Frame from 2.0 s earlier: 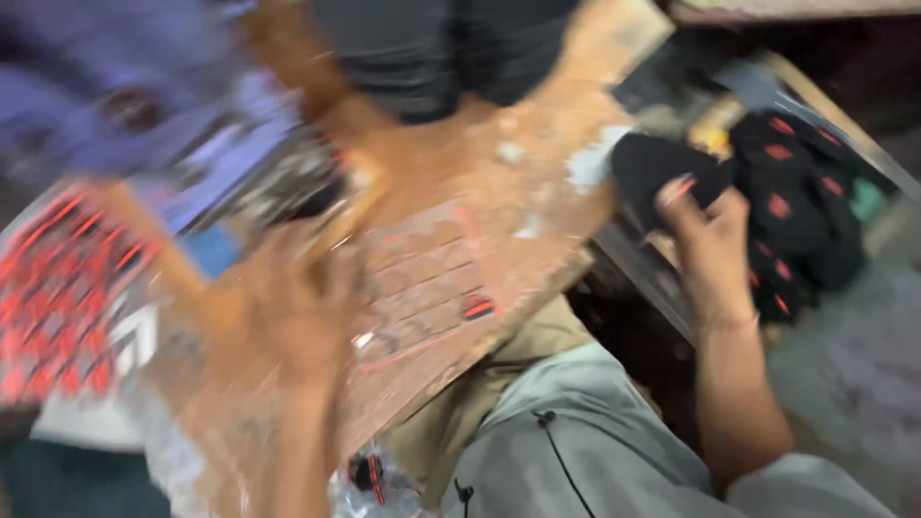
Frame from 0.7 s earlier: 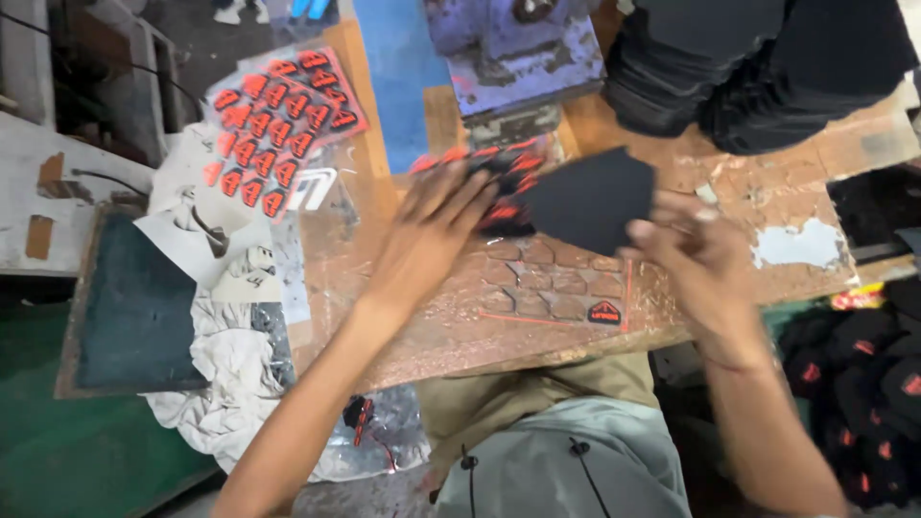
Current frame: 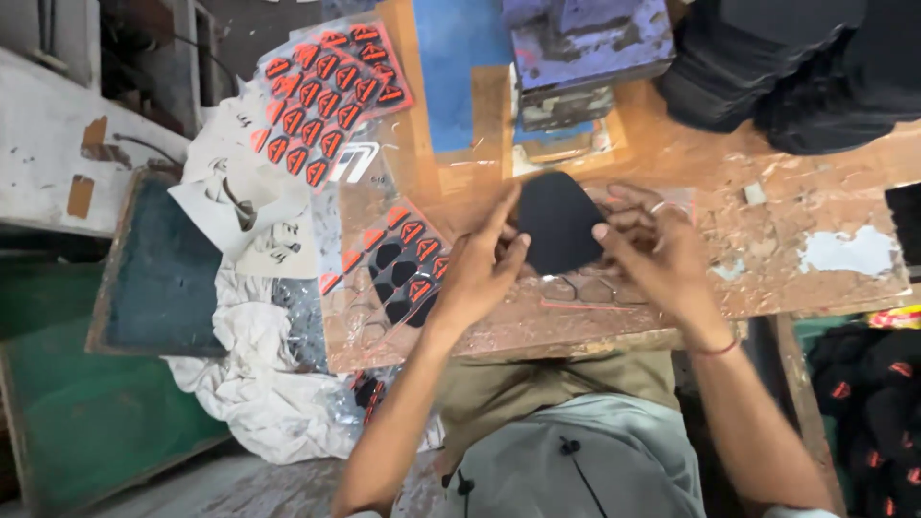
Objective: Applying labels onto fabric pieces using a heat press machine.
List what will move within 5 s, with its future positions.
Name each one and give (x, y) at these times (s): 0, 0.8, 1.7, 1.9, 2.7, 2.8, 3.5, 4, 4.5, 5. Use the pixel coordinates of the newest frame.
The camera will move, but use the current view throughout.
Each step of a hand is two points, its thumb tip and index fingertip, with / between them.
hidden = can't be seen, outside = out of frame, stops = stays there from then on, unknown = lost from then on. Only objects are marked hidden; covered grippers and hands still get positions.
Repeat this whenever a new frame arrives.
black fabric piece: (557, 223) (562, 127) (569, 136) stops
clear transfer sheet with a single label: (612, 266) (612, 266) (816, 273) (818, 294) (517, 120) (512, 138) (514, 92) (502, 101) (493, 104) (493, 104)
left hand: (526, 243)/(514, 182) (544, 167)/(536, 126) (547, 192)/(545, 146) (546, 193)/(547, 143) (548, 193)/(548, 143) (548, 194)/(547, 143) (549, 194)/(544, 140) (553, 190)/(547, 143) (551, 190)/(545, 142) (549, 193)/(540, 138)
right hand: (604, 234)/(616, 198) (587, 131)/(597, 110) (903, 299)/(893, 308) (889, 320)/(866, 318) (605, 135)/(605, 119) (595, 152)/(593, 133) (593, 121)/(597, 116) (576, 125)/(592, 133) (591, 179)/(598, 131) (585, 183)/(591, 129)

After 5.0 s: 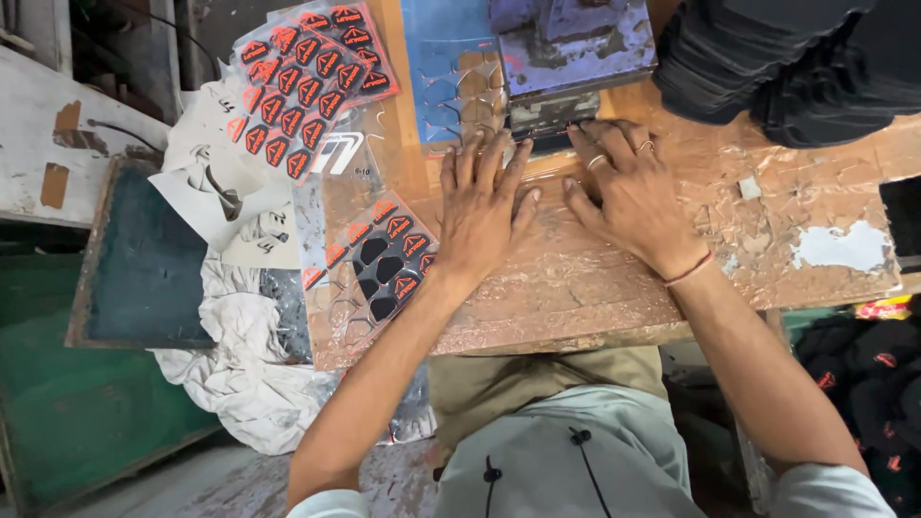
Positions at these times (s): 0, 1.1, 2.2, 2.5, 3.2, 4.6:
black fabric piece: (387, 269) (491, 287) (526, 310) (654, 320) hidden hidden
black fabric piece: (547, 141) (547, 141) (547, 141) (547, 141) (578, 137) (398, 279)
clear transfer sheet with a single label: (475, 101) (475, 101) (475, 101) (475, 101) (493, 116) (359, 290)
partly used clear sheet of red labels: (371, 265) (477, 287) (724, 232) stops
left hand: (535, 196)/(525, 141) (473, 259)/(456, 246) (531, 316)/(510, 294) (596, 298)/(584, 235) (538, 173)/(557, 154) (521, 252)/(502, 204)
right hand: (571, 186)/(576, 131) (544, 265)/(544, 219) (730, 303)/(750, 266) (703, 337)/(711, 312) outside (565, 265)/(572, 244)

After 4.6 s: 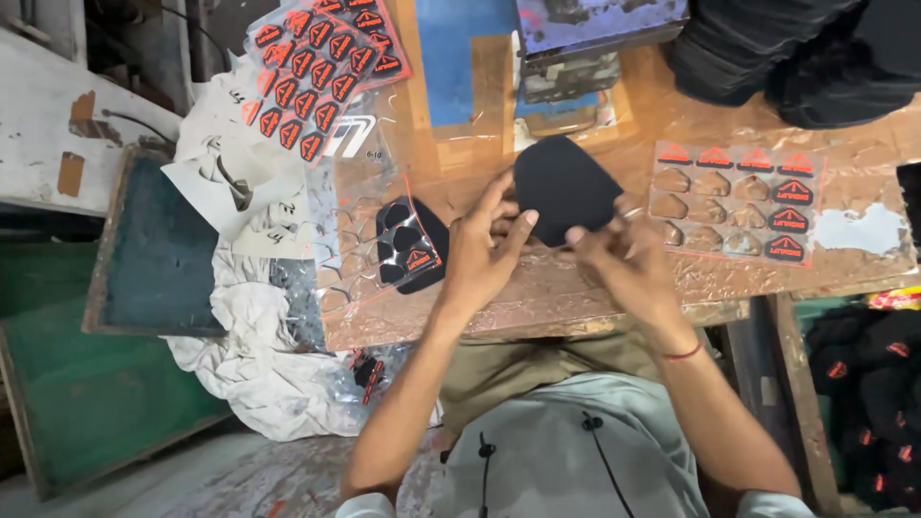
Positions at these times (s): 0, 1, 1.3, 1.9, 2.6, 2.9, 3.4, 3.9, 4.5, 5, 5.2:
black fabric piece: (413, 245) (413, 245) (413, 245) (413, 245) (413, 245) (413, 245) (413, 245) (413, 245) (413, 245) (413, 250) (472, 258)
black fabric piece: (564, 190) (595, 182) (576, 100) (568, 105) stops
clear transfer sheet with a single label: (377, 245) (377, 245) (377, 245) (377, 245) (377, 245) (377, 245) (377, 245) (377, 245) (377, 245) (382, 249) (438, 269)
partly used clear sheet of red labels: (732, 203) (732, 203) (732, 203) (732, 203) (807, 232) (758, 240) (526, 143) (519, 117) stops
left hand: (533, 219)/(515, 170) (535, 157)/(525, 105) (530, 144)/(516, 88) (541, 161)/(545, 111) (546, 179)/(541, 124) (546, 181)/(541, 124) (540, 174)/(543, 124) (534, 166)/(537, 114) (534, 167)/(539, 115) (407, 208)/(376, 164) (455, 218)/(432, 209)
right hand: (578, 234)/(586, 214) (634, 198)/(643, 180) (615, 84)/(634, 75) (601, 131)/(605, 105) (831, 243)/(878, 248) (828, 232)/(818, 215) (597, 143)/(598, 113) (590, 121)/(595, 106) (595, 120)/(594, 105) (637, 226)/(639, 212) (572, 250)/(572, 217)

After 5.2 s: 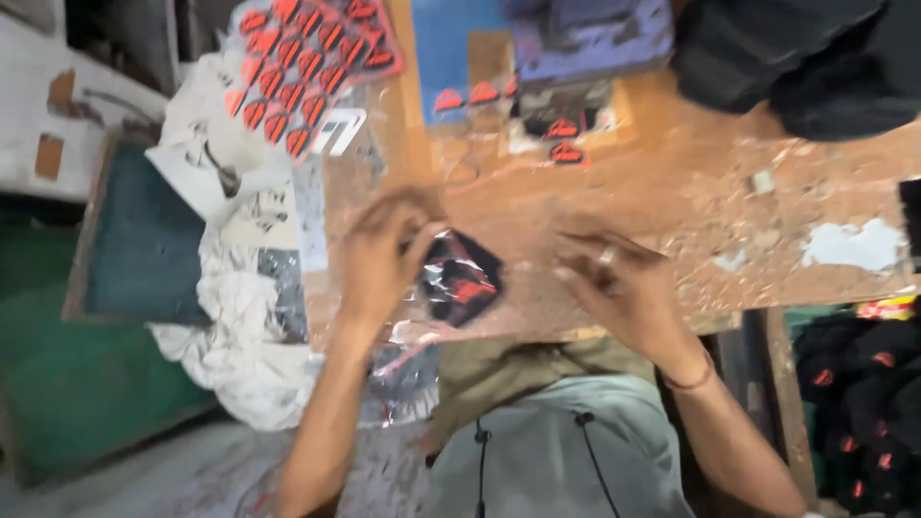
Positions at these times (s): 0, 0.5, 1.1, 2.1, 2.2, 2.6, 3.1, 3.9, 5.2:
black fabric piece: (460, 276) (499, 243) (487, 282) hidden hidden hidden hidden hidden hidden
black fabric piece: (558, 122) (558, 122) (558, 122) (591, 114) (589, 110) (403, 212) (399, 204) stops
black fabric piece: hidden hidden hidden hidden hidden (842, 114) (557, 121) (579, 105) (579, 105)
clear transfer sheet with a single label: (424, 291) (465, 269) (448, 403) hidden hidden hidden hidden hidden hidden
partly used clear sheet of red labels: (511, 127) (511, 127) (511, 127) (552, 136) (552, 132) (386, 274) (362, 253) stops
nearly full sheet of red labels: (286, 85) (286, 85) (286, 85) (286, 85) (286, 85) (286, 85) (286, 85) (285, 47) (636, 115)
left hand: (444, 232)/(421, 222) (499, 184)/(505, 199) (492, 284)/(463, 245) (589, 116)/(581, 54) (582, 114)/(574, 54) (405, 244)/(374, 171) (527, 187)/(504, 113) (371, 82)/(313, 17) (545, 175)/(541, 125)
right hand: (564, 269)/(564, 235) (551, 287)/(548, 282) (489, 437)/(483, 421) outside outside (823, 222)/(832, 198) (572, 211)/(591, 133) (635, 255)/(644, 214) (688, 114)/(697, 98)

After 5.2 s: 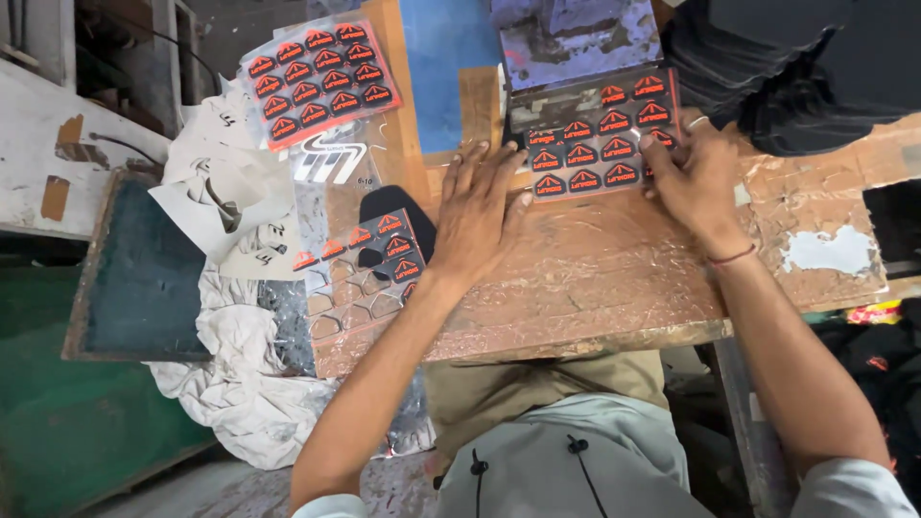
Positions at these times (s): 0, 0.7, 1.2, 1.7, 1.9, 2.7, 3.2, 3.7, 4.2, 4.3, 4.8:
nearly full sheet of red labels: (600, 140) (600, 137) (602, 145) (588, 123) stops
left hand: (525, 198)/(519, 154) (536, 204)/(530, 153) (541, 207)/(536, 157) (542, 374)/(540, 362) (527, 365)/(530, 357) (529, 380)/(524, 374) (538, 394)/(538, 373) (511, 376)/(517, 370) (510, 404)/(518, 385) (514, 409)/(526, 388) (547, 450)/(569, 417)
right hand: (647, 138)/(654, 124) (647, 130)/(653, 120) (652, 139)/(656, 130) (697, 210)/(713, 183) (710, 209)/(717, 188) (725, 206)/(732, 190) (723, 218)/(725, 198) (733, 208)/(731, 199) (695, 225)/(693, 214) (696, 232)/(691, 220) (652, 212)/(654, 200)

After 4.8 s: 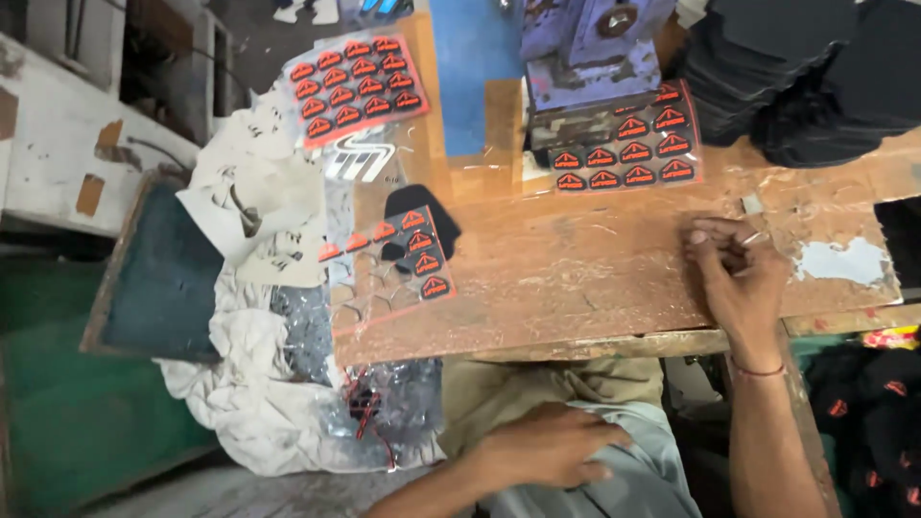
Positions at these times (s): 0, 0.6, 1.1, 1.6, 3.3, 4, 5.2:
black fabric piece: (420, 227) (530, 240) (524, 240) (520, 279) hidden hidden hidden
black fabric piece: (564, 157) (564, 157) (564, 157) (564, 157) (465, 203) (357, 218) (357, 218)
partly used clear sheet of red labels: (389, 266) (506, 293) (494, 314) (732, 258) (725, 240) (725, 240) (844, 289)
nearly full sheet of red labels: (625, 144) (625, 144) (625, 144) (625, 144) (529, 219) (398, 248) (398, 248)
left hand: (600, 466)/(619, 434) (517, 249)/(510, 224) (523, 220)/(504, 192) (526, 282)/(494, 231) (469, 240)/(467, 231) (536, 199)/(520, 145) (539, 209)/(530, 160)
right hand: (700, 235)/(701, 224) (568, 238)/(567, 208) (554, 329)/(540, 323) (811, 216)/(828, 201) unknown

